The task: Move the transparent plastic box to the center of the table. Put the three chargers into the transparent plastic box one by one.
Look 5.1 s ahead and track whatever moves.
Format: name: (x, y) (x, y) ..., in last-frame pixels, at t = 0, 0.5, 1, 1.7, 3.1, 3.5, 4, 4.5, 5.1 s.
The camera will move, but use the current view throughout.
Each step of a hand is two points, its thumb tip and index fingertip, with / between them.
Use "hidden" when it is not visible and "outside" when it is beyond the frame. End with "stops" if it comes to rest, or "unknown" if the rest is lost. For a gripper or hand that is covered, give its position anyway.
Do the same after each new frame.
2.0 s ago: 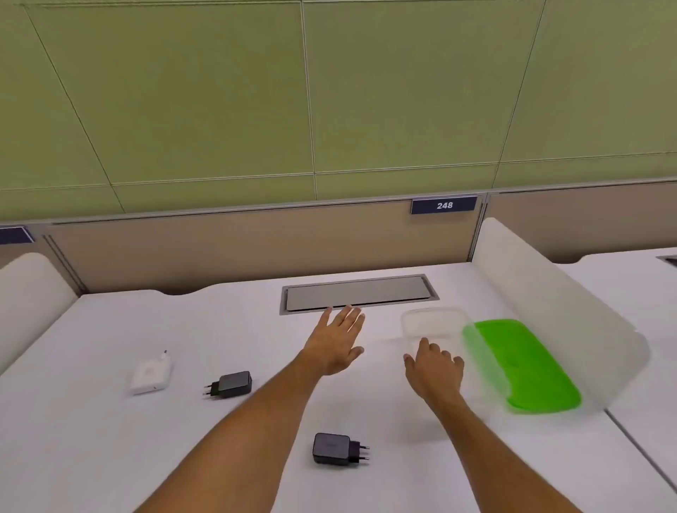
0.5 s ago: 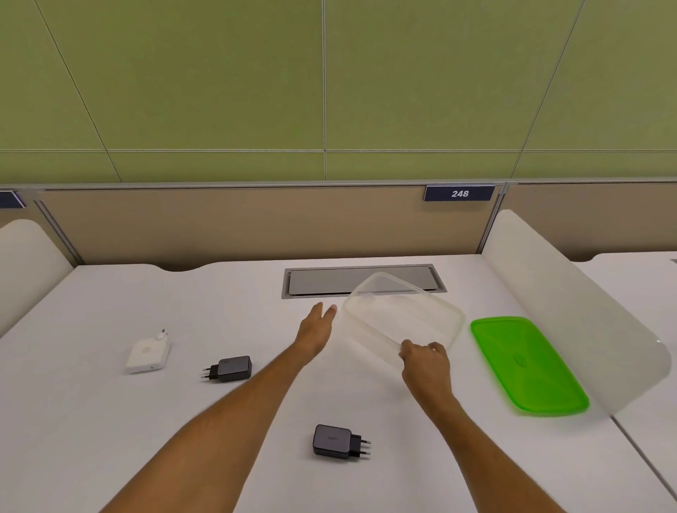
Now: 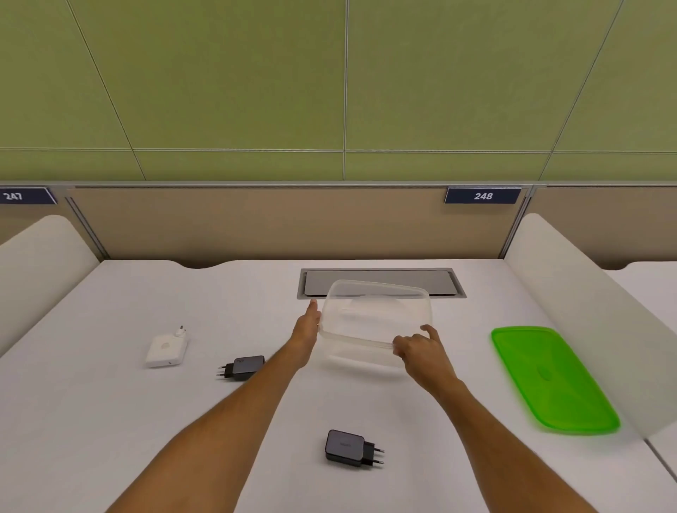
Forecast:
dark grey charger: (350, 448) (350, 448) (350, 448) (350, 448) (337, 305) (330, 324) (334, 334) stops
left hand: (315, 304)/(332, 319) (305, 306)/(314, 318) (305, 313)/(313, 323) (306, 388)/(301, 371) (305, 402)/(300, 376) stops
right hand: (410, 349)/(401, 353) (402, 337)/(394, 343) (388, 349)/(389, 337) (331, 424)/(339, 397) (344, 318)/(351, 317) (329, 333)/(339, 319) (323, 305)/(329, 303) (250, 353)/(252, 339) (250, 365)/(248, 351)

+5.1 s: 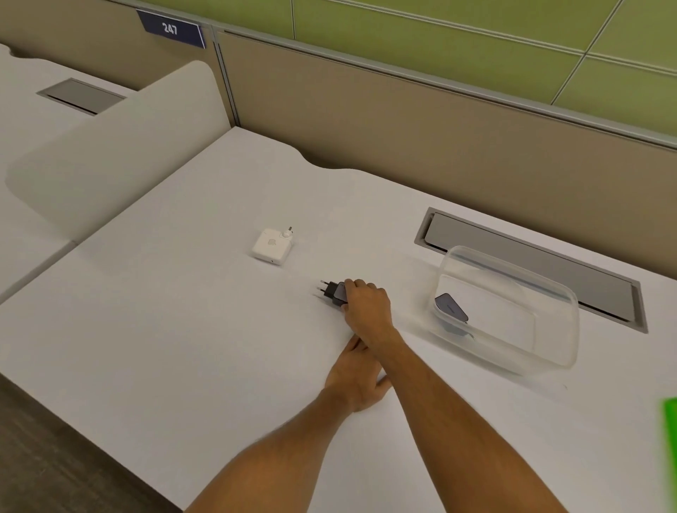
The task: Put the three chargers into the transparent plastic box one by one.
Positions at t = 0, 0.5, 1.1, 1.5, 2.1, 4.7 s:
dark grey charger: (338, 293) (415, 242) (508, 294) (498, 326) (507, 334) (507, 334)
white square charger: (273, 245) (273, 245) (273, 245) (273, 245) (273, 245) (323, 254)
right hand: (347, 301)/(349, 284) (421, 257)/(428, 239) (518, 299)/(526, 298) (511, 331)/(516, 325) (453, 269)/(460, 263) (319, 275)/(340, 248)

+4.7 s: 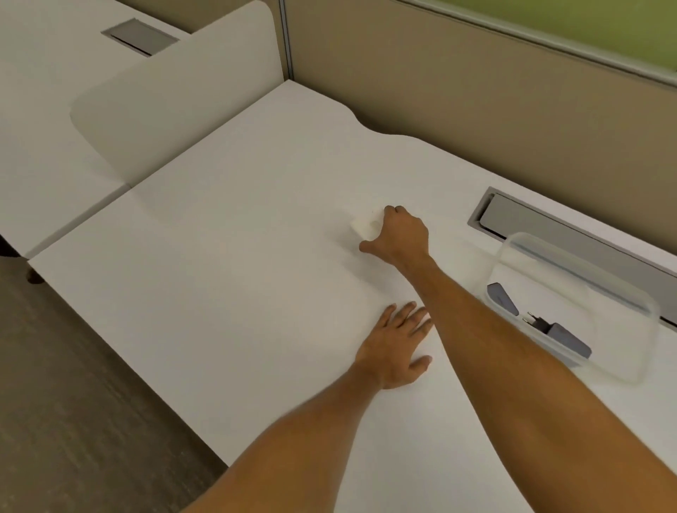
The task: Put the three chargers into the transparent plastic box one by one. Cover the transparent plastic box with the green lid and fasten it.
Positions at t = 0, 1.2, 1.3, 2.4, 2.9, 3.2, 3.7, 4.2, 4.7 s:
green plastic lid: outside outside outside outside outside outside outside outside (619, 278)
white square charger: (369, 224) (584, 293) (579, 293) (539, 295) (539, 295) (539, 295) (539, 295) (539, 295) hidden
left hand: (426, 352)/(423, 316) (429, 354)/(431, 317) (430, 354)/(430, 317) (427, 355)/(429, 318) (431, 360)/(431, 317) (432, 359)/(426, 319) (459, 330)/(454, 292) (518, 314)/(509, 272) (549, 283)/(547, 259)
right hand: (362, 246)/(387, 220) (563, 311)/(601, 301) (555, 310)/(592, 297) (675, 334)/outside outside outside outside outside outside

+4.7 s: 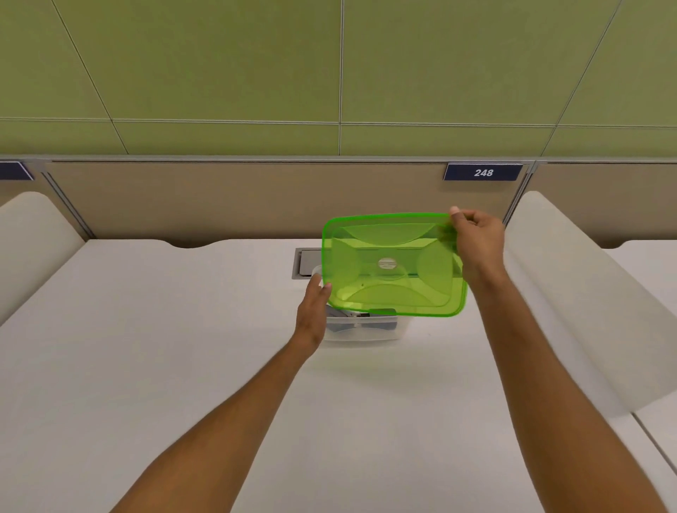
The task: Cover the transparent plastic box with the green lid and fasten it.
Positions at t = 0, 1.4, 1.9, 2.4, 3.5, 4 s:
green plastic lid: (394, 264) (366, 301) (366, 304) (363, 309) (372, 316) (372, 316)
left hand: (328, 286)/(324, 274) (320, 296)/(307, 295) (322, 275)/(314, 266) (315, 264)/(321, 271) stops
right hand: (447, 210)/(446, 219) (385, 271)/(396, 261) (384, 274)/(397, 261) (383, 275)/(397, 261) (398, 262)/(402, 268) (392, 255)/(399, 270)

